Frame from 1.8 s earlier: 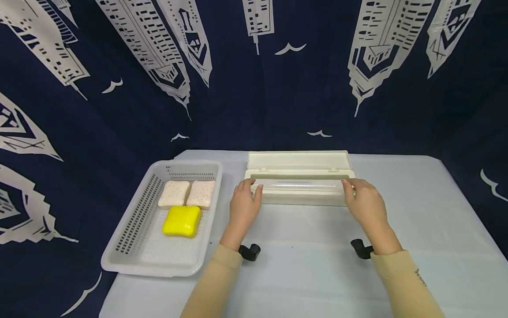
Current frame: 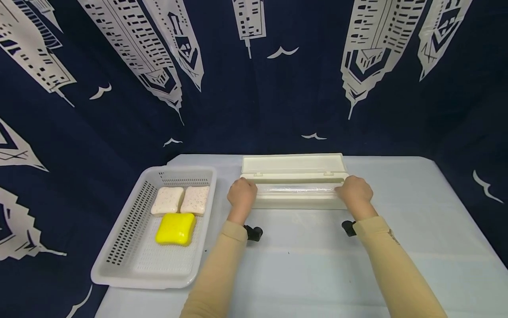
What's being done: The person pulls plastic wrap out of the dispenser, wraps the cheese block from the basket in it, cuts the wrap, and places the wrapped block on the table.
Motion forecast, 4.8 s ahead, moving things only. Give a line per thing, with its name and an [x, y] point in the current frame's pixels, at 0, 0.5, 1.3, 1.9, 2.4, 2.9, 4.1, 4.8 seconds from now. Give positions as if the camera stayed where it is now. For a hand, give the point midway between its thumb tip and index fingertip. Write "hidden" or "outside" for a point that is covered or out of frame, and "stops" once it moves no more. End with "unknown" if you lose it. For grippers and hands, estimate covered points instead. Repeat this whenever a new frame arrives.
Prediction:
right hand: [350, 190] [340, 187] [315, 184] [339, 183] [346, 184] [346, 183] [346, 183] [344, 187]

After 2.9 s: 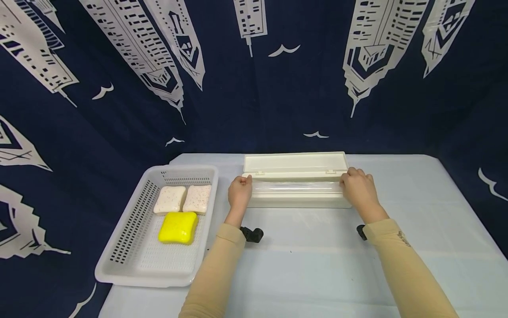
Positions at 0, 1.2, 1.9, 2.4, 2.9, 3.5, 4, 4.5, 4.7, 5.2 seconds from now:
clear plastic wrap sheet: [296, 187] [296, 187] [296, 187] [295, 181] [294, 169] [295, 153] [299, 141] [302, 157] [300, 181] [301, 235]
left hand: [256, 180] [255, 186] [256, 177] [252, 171] [246, 155] [240, 131] [235, 115] [230, 137] [226, 172] [236, 268]
right hand: [349, 182] [349, 182] [346, 186] [345, 172] [349, 153] [356, 121] [369, 104] [383, 134] [383, 183] [371, 268]

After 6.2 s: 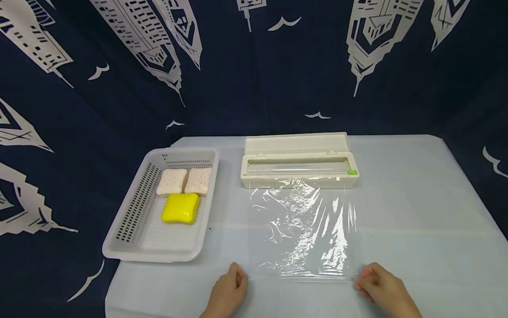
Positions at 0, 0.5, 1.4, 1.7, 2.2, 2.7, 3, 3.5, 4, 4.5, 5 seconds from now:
yellow cheese block: [181, 208] [181, 208] [181, 208] [181, 208] [179, 207] [181, 205] [180, 204] [181, 176] [241, 190] [271, 207] [296, 228]
left hand: [251, 279] [252, 279] [202, 213] [162, 181] [179, 196] [185, 207] [179, 202] [181, 181] [240, 194] [272, 211] [299, 230]
right hand: [363, 279] [358, 277] [354, 275] [354, 274] [353, 275] [354, 276] [354, 275] [355, 275] [355, 274] stops

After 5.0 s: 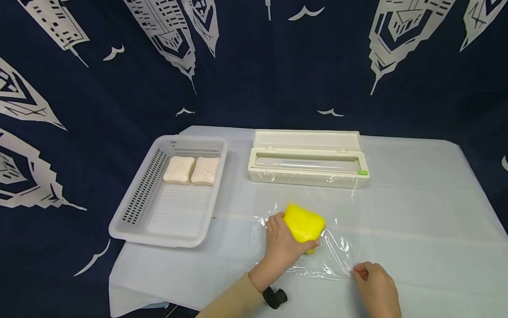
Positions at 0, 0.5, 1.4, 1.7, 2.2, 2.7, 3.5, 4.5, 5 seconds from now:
left hand: [306, 227] [310, 226] [284, 248] [266, 270] [261, 261] [260, 249] [260, 227] [269, 222] [266, 225]
right hand: [360, 273] [359, 273] [358, 274] [361, 278] [364, 277] [367, 277] [366, 256] [359, 242] [359, 243]

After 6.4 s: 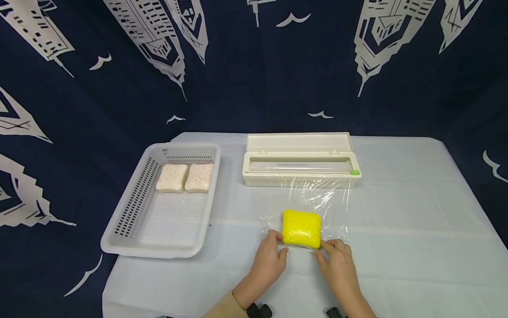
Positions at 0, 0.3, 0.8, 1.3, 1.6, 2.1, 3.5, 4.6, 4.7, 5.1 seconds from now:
yellow cheese block: [302, 229] [302, 227] [304, 217] [303, 200] [301, 194] stops
clear plastic wrap sheet: [303, 220] [303, 218] [304, 210] [303, 197] [301, 192] [301, 189] [307, 193] stops
left hand: [290, 244] [287, 243] [290, 225] [291, 200] [291, 191] [291, 186] [299, 177] [358, 173] stops
right hand: [324, 248] [327, 245] [329, 227] [324, 205] [324, 194] [324, 187] [358, 180] [353, 174] stops

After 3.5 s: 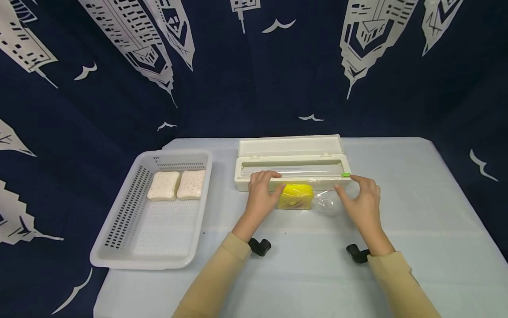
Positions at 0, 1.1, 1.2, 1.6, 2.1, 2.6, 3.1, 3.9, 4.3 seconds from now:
green cutter slider: [346, 175] [346, 176] [346, 176] [346, 176] [341, 176] [272, 178] [239, 178] stops
left hand: [290, 181] [348, 175] [350, 176] [350, 176] [339, 177] [277, 177] [244, 178] [292, 192] [289, 191]
right hand: [348, 182] [344, 175] [345, 175] [346, 177] [344, 176] [341, 176] [340, 176] [340, 176] [339, 181]

